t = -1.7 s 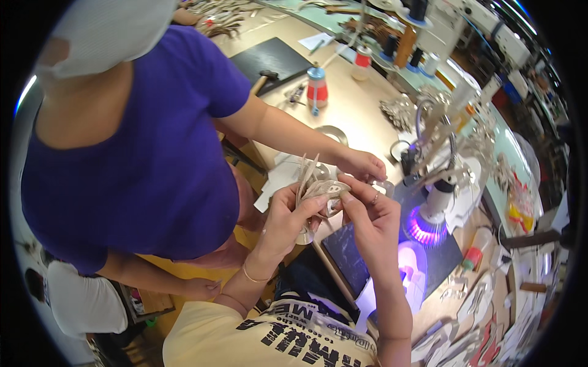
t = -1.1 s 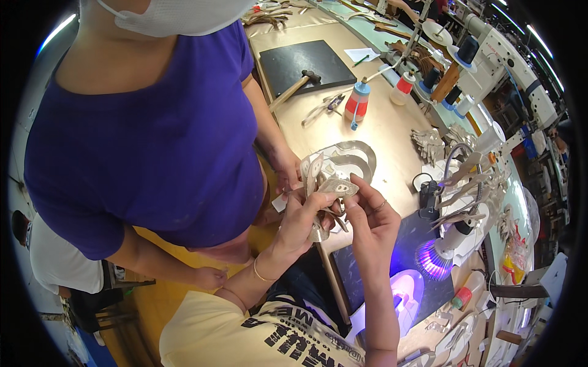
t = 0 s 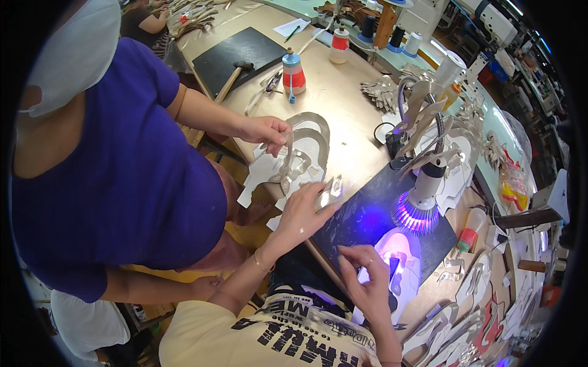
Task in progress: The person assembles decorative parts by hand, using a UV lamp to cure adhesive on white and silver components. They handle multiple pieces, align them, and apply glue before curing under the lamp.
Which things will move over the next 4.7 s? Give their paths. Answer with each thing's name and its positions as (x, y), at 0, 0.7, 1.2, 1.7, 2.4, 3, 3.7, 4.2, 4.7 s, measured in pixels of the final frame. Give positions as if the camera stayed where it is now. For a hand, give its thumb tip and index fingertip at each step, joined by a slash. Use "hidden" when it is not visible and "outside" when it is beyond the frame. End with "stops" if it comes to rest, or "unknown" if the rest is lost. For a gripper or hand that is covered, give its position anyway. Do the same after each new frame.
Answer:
small tied bundle of silver strips: (329, 195) (363, 174) stops
left hand: (336, 207)/(324, 187) (366, 231)/(362, 203) (360, 234)/(362, 208) (355, 230)/(353, 207) (396, 235)/(396, 226) (379, 239)/(379, 235) (371, 262)/(380, 252) (364, 264)/(381, 256) (365, 261)/(381, 254)
right hand: (343, 261)/(343, 249) (349, 269)/(351, 259) (349, 254)/(352, 243) (388, 281)/(393, 276) (395, 269)/(400, 269) (378, 278)/(384, 271) (381, 266)/(386, 266) (388, 260)/(385, 269) (390, 267)/(389, 277)

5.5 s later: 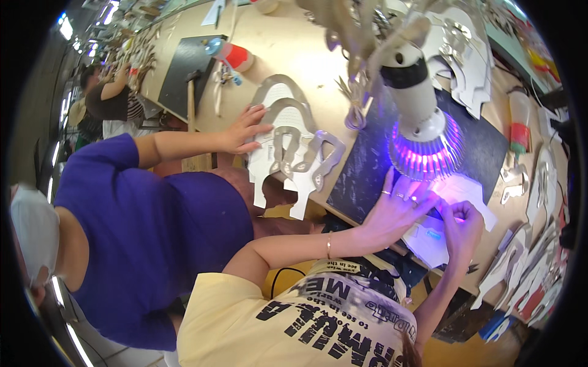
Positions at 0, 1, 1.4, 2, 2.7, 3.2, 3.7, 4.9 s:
white shoe upper with silver trim: (445, 213) (442, 205) (442, 203) (441, 205) (442, 207) (431, 211) stops
left hand: (411, 211)/(434, 191) (402, 212)/(428, 198) (402, 214)/(432, 201) (406, 217)/(437, 204) (411, 229)/(423, 215) (369, 197)/(373, 190) (345, 2)/outside (324, 4)/outside
right hand: (444, 202)/(450, 210) (443, 216)/(448, 216) (443, 212)/(447, 213) (443, 214)/(447, 216) (439, 217)/(446, 219) (438, 224)/(445, 225) (435, 224)/(444, 224) (439, 225)/(449, 225)

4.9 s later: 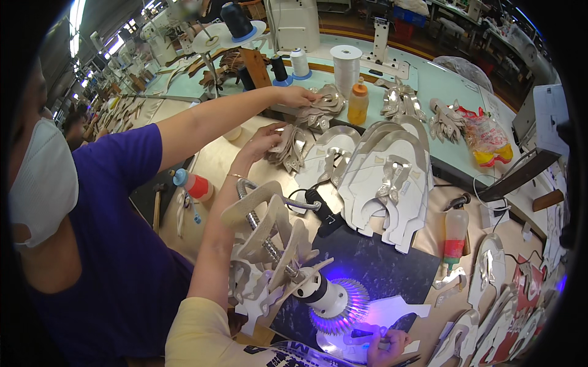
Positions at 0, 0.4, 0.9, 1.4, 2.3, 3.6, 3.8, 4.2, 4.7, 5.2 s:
banded bundle of silver cutouts: (291, 147) (288, 147) (290, 142) (319, 132) (310, 121) (192, 138) (136, 197) (137, 247) (140, 250) (149, 326)
left hand: (282, 136)/(286, 126) (286, 139)/(270, 126) (291, 134)/(284, 130) (318, 117)/(316, 113) (309, 101)/(318, 90) (196, 76)/(237, 67) (144, 141)/(170, 125) (142, 198)/(162, 183) (149, 210)/(166, 194) (154, 329)/(152, 269)
right hand: (375, 333)/(384, 332) (375, 333)/(384, 331) (373, 334)/(383, 334) (378, 331)/(392, 327) (341, 129)/(365, 65) (270, 111)/(277, 29) (211, 157)/(148, 89) (193, 294)/(156, 281) (206, 287)/(165, 273) (189, 342)/(140, 282)

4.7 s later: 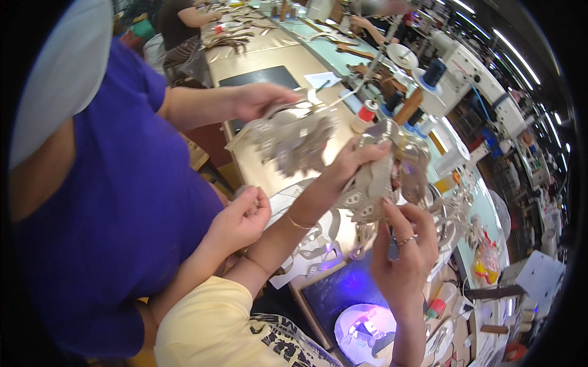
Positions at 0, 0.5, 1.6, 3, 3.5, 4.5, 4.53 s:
banded bundle of silver cutouts: (384, 170) (397, 234) (482, 235) stops
banded bundle of silver cutouts: (461, 201) (461, 201) (461, 201) (476, 161) (481, 163) (481, 255) (478, 255)
left hand: (381, 146)/(394, 148) (383, 241)/(386, 191) (353, 207)/(352, 210) (447, 200)/(456, 184) (445, 209)/(459, 190) (412, 176)/(419, 162) (410, 176)/(417, 162)
right hand: (384, 228)/(387, 200) (370, 267)/(449, 204) (472, 233)/(483, 229) (474, 158)/(463, 150) (479, 164)/(466, 155) (491, 249)/(488, 251) (487, 251)/(487, 256)

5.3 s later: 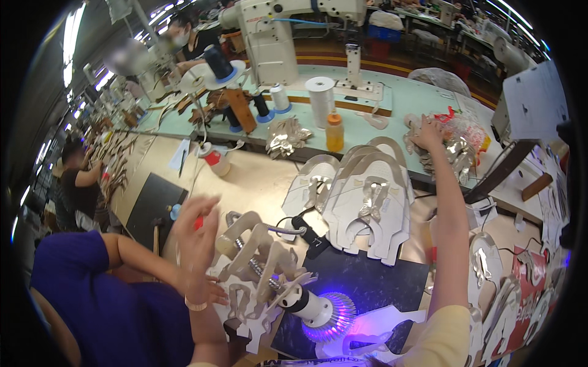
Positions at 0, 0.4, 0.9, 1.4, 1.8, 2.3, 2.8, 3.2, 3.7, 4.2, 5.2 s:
banded bundle of silver cutouts: (287, 137) (290, 136) (297, 118) (298, 131) (290, 130) (269, 126) (298, 125) stops
single U-shaped silver cutout: (375, 119) (375, 119) (375, 119) (375, 119) (375, 119) (375, 119) (375, 119) (382, 120) (397, 135) outside hidden
left hand: (217, 210)/(216, 198) (279, 133)/(270, 138) (286, 123)/(289, 118) (270, 132)/(285, 113) (247, 137)/(272, 101) (244, 123)/(253, 115) (286, 123)/(286, 124) (290, 142)/(271, 124) (252, 123)/(260, 114) (248, 283)/(277, 234) (263, 346)/(289, 339)
right hand: (412, 139)/(425, 115) (420, 131)/(425, 118) (320, 135)/(333, 105) (308, 137)/(326, 86) (310, 132)/(325, 79) (306, 165)/(316, 133) (386, 131)/(379, 118) (383, 118)/(384, 119) (403, 99)/(375, 120) (424, 194)/(362, 249) outside

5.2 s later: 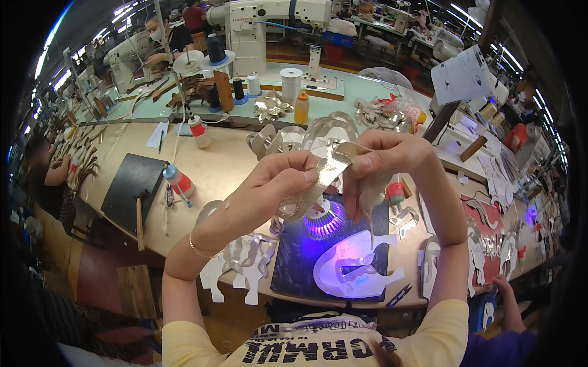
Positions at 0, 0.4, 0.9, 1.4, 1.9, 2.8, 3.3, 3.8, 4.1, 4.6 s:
single U-shaped silver cutout: (336, 160) (351, 156) (348, 149) (367, 164) (383, 181) (399, 192) (440, 243) (446, 266) (447, 258) (448, 256)
left hand: (313, 172)/(322, 181) (302, 162)/(336, 165) (303, 158)/(328, 164) (318, 173)/(329, 183) (357, 194)/(350, 210) (370, 201)/(368, 210) (414, 252)/(415, 253) (413, 293)/(417, 283) (388, 287)/(394, 278) (363, 282)/(367, 273)
right hand: (361, 162)/(353, 195) (383, 203)/(345, 182) (380, 196)/(352, 170) (386, 209)/(372, 179) (390, 220)/(380, 196) (401, 231)/(401, 209) (443, 257)/(444, 251) (449, 253)/(444, 258) (450, 244)/(448, 251) (458, 266)/(457, 261)

